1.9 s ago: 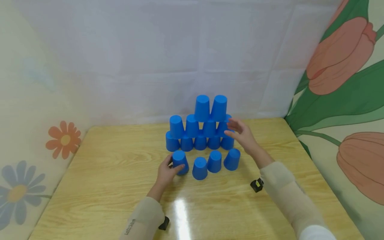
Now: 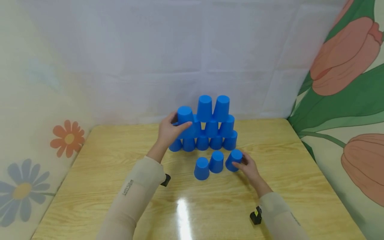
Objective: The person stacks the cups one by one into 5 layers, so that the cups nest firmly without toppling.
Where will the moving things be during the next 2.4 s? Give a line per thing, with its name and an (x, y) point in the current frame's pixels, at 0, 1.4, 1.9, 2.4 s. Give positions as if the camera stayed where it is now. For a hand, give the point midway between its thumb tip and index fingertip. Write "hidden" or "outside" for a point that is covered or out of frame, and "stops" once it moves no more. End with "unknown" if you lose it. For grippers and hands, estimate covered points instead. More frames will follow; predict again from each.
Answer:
blue plastic cup: (186, 121) (186, 108) stops
left hand: (175, 116) (174, 103) stops

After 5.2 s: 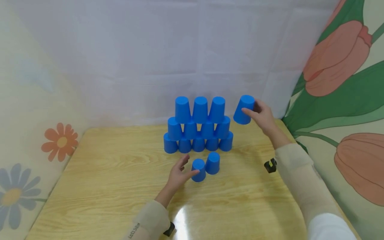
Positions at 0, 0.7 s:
blue plastic cup: (244, 109) (238, 90)
right hand: (232, 104) (226, 85)

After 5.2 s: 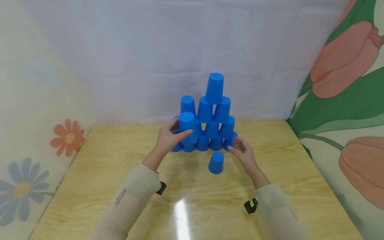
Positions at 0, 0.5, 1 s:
blue plastic cup: (188, 127) (190, 111) (188, 97)
left hand: (176, 123) (178, 109) (177, 92)
right hand: (219, 141) (213, 152) (208, 157)

